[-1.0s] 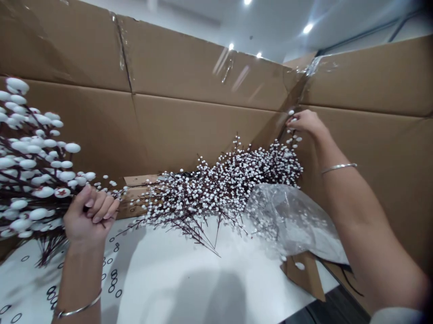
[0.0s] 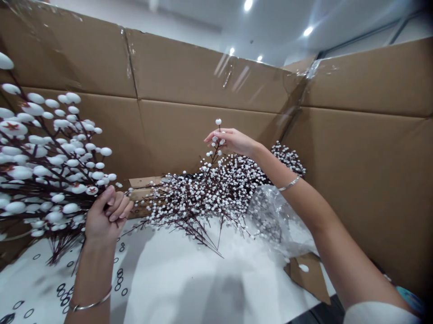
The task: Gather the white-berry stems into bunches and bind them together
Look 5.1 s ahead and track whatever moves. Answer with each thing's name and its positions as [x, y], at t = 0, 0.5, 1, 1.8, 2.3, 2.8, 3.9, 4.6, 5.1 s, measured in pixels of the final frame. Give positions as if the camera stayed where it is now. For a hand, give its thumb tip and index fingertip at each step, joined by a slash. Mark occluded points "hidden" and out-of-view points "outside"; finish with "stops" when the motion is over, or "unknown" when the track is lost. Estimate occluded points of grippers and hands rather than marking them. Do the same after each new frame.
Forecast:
bunch of white-berry stems: [51, 162] [52, 162] [55, 163] [139, 170] [141, 166] [134, 165] [202, 175] [206, 174] [205, 166]
single white-berry stem: [216, 148] [215, 153] [208, 156] [175, 158] [178, 158] [171, 161] hidden hidden hidden
left hand: [115, 190]/[109, 205] [117, 189]/[111, 205] [122, 189]/[116, 204] [167, 192]/[173, 200] [169, 195]/[176, 200] [173, 201]/[165, 211] [182, 216]/[177, 196] [174, 255]/[171, 236] [178, 267]/[179, 254]
right hand: [215, 133]/[208, 141] [214, 133]/[206, 141] [210, 134]/[196, 136] [174, 126]/[156, 137] [175, 133]/[164, 131] [164, 139]/[158, 137] [168, 211]/[167, 212] [183, 197]/[194, 220] [180, 210]/[179, 219]

